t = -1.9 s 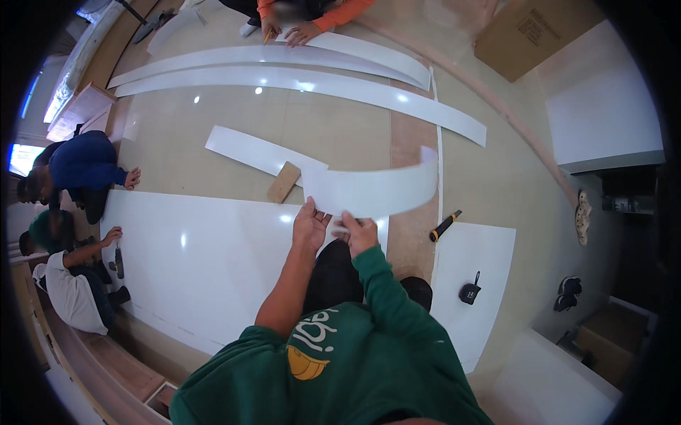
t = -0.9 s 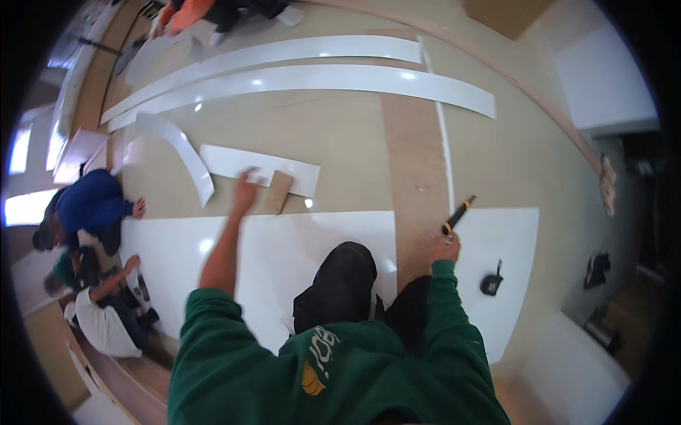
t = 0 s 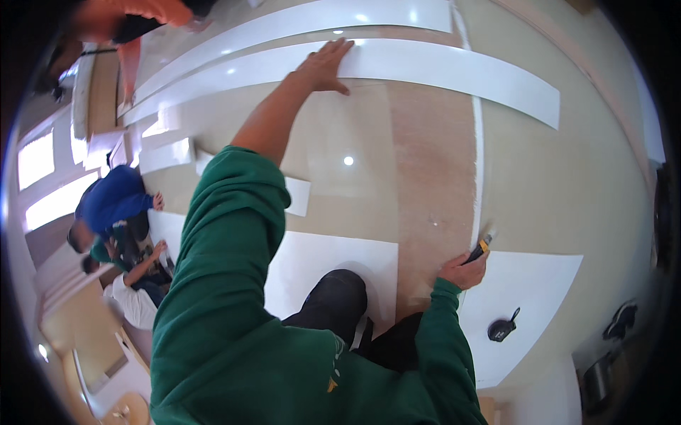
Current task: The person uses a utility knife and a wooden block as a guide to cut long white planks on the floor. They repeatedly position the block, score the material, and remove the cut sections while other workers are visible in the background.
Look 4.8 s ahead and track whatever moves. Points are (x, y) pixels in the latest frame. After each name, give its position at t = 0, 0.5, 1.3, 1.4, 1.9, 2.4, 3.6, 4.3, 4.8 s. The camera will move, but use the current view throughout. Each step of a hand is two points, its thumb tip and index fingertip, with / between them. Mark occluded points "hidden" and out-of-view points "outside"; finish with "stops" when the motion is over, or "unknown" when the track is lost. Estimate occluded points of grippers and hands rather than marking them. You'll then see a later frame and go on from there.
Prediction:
black and yellow utility knife: (479, 250) (488, 250) (487, 279) (487, 280) (485, 285) (480, 284) (471, 282) (476, 281) (467, 285)
long white laminate strip: (335, 58) (373, 73) (422, 157) (406, 153) (401, 165) (378, 145) (323, 144) stops
small wooden block: (268, 199) (268, 199) (268, 199) (268, 199) (268, 199) (268, 199) (268, 199) (296, 212) (427, 160)
left hand: (345, 91)/(352, 42) (349, 95)/(357, 50) (470, 185)/(475, 135) (462, 183)/(465, 135) (404, 166)/(404, 119) (365, 171)/(368, 127) (278, 216)/(252, 196) (311, 226)/(284, 207) (437, 183)/(408, 147)
right hand: (469, 252)/(489, 252) (466, 253)/(485, 251) (462, 265)/(482, 266) stops

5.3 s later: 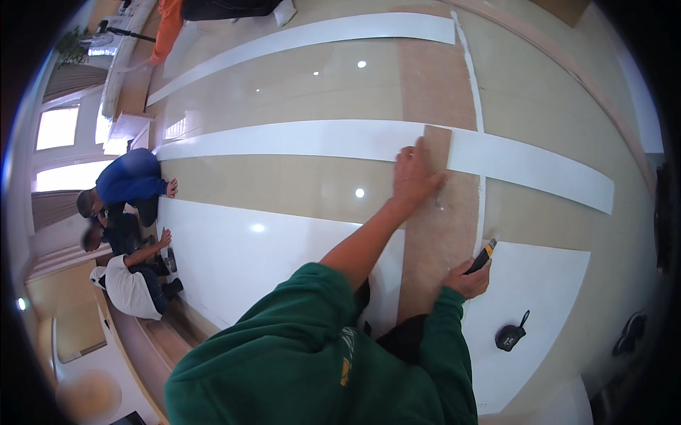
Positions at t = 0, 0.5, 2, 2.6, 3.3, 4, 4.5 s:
black and yellow utility knife: (482, 257) (479, 258) (496, 251) (490, 256) stops
long white laminate strip: (346, 138) (331, 140) (265, 162) stops
left hand: (435, 173)/(415, 141) (351, 183)/(348, 134) (365, 283)/(363, 260) (329, 285)/(327, 259) (343, 300)/(339, 281) stops
right hand: (473, 260)/(491, 260) (471, 260)/(490, 259) (491, 258)/(508, 251) (410, 328)/(439, 316) (417, 326)/(450, 318) (421, 323)/(453, 315) unknown

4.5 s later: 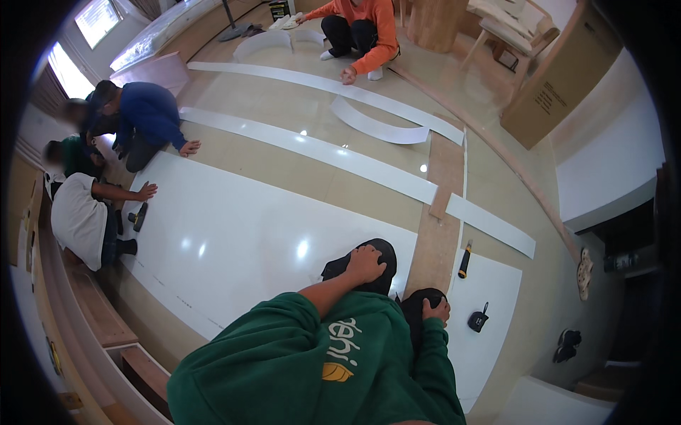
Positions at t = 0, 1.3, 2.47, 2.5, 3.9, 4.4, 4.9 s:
left hand: (384, 266)/(379, 254) (384, 264)/(379, 254) (378, 107)/(363, 80) (381, 110)/(368, 82) (387, 271)/(385, 257) (387, 267)/(384, 253) (388, 258)/(385, 243)

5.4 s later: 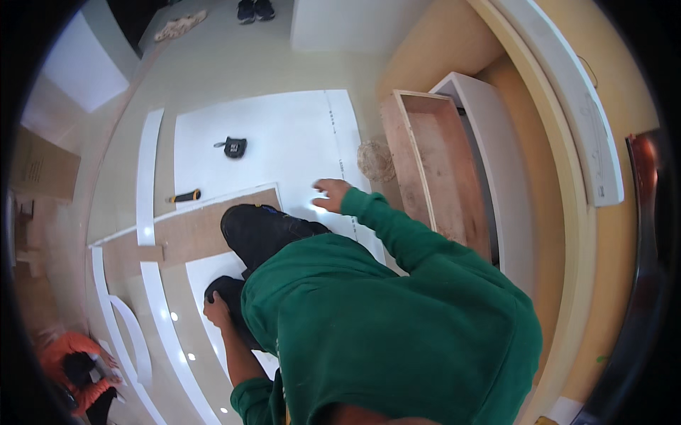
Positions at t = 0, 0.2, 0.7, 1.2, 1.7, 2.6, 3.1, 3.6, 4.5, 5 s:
left hand: (215, 291)/(207, 296) (215, 290)/(206, 294) (216, 276)/(209, 279) (230, 257)/(213, 260) (231, 250)/(214, 252) (245, 242)/(228, 242) (242, 244)/(227, 245) (244, 258)/(230, 258) (247, 296)/(238, 297) (210, 277)/(205, 278)
right hand: (311, 203)/(314, 188) (350, 191)/(355, 179) (405, 159)/(427, 144) (448, 268)/(460, 265) (473, 295)/(480, 293) (461, 380)/(467, 389) (468, 404)/(473, 412) (490, 349)/(503, 351) (273, 239)/(263, 231) (211, 237)/(210, 233)

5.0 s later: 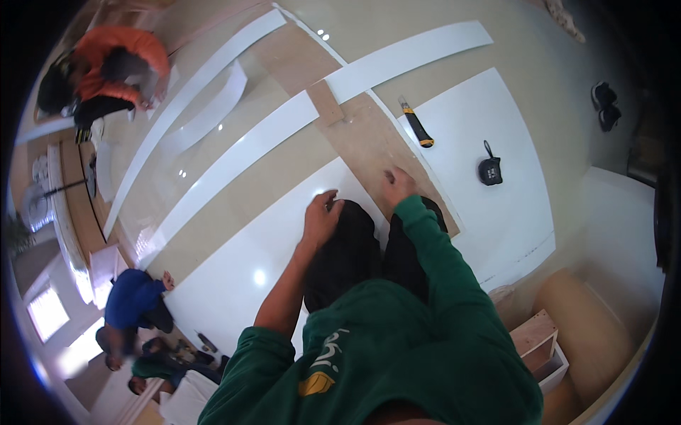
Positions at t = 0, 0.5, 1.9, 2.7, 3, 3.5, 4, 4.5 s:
long white laminate strip: (261, 137) (257, 148) (285, 131) (288, 114) (275, 121) stops
small wooden block: (325, 103) (322, 98) (321, 97) (324, 87) stops
left hand: (338, 202)/(331, 191) (308, 102)/(298, 94) (300, 133)/(295, 107) (300, 107)/(294, 96) (321, 92)/(310, 81) stops
right hand: (381, 177)/(384, 170) (322, 130)/(340, 109) (331, 128)/(342, 106) (330, 116)/(340, 97) stops

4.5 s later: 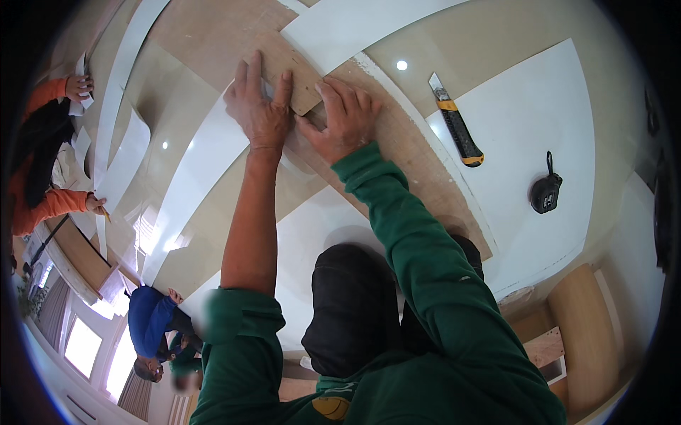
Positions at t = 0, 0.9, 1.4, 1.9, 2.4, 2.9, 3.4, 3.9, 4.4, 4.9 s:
small wooden block: (289, 72) (291, 72) (289, 72) (289, 74) (286, 80) (253, 68) (250, 67) (248, 63) (249, 64) (267, 81)
left hand: (291, 75)/(257, 56) (288, 74)/(256, 55) (290, 75)/(254, 56) (287, 75)/(253, 56) (274, 74)/(267, 65) (250, 59)/(241, 65) (253, 68)/(239, 60) (250, 65)/(233, 56) (248, 64)/(232, 56) (256, 87)/(246, 73)
right hand: (305, 118)/(319, 86) (305, 120)/(318, 86) (305, 120)/(317, 87) (302, 119)/(316, 88) (362, 169)/(375, 141) (415, 228)/(432, 215) (414, 218)/(427, 207) (408, 216)/(421, 206) (407, 224)/(422, 210) (417, 228)/(424, 221)

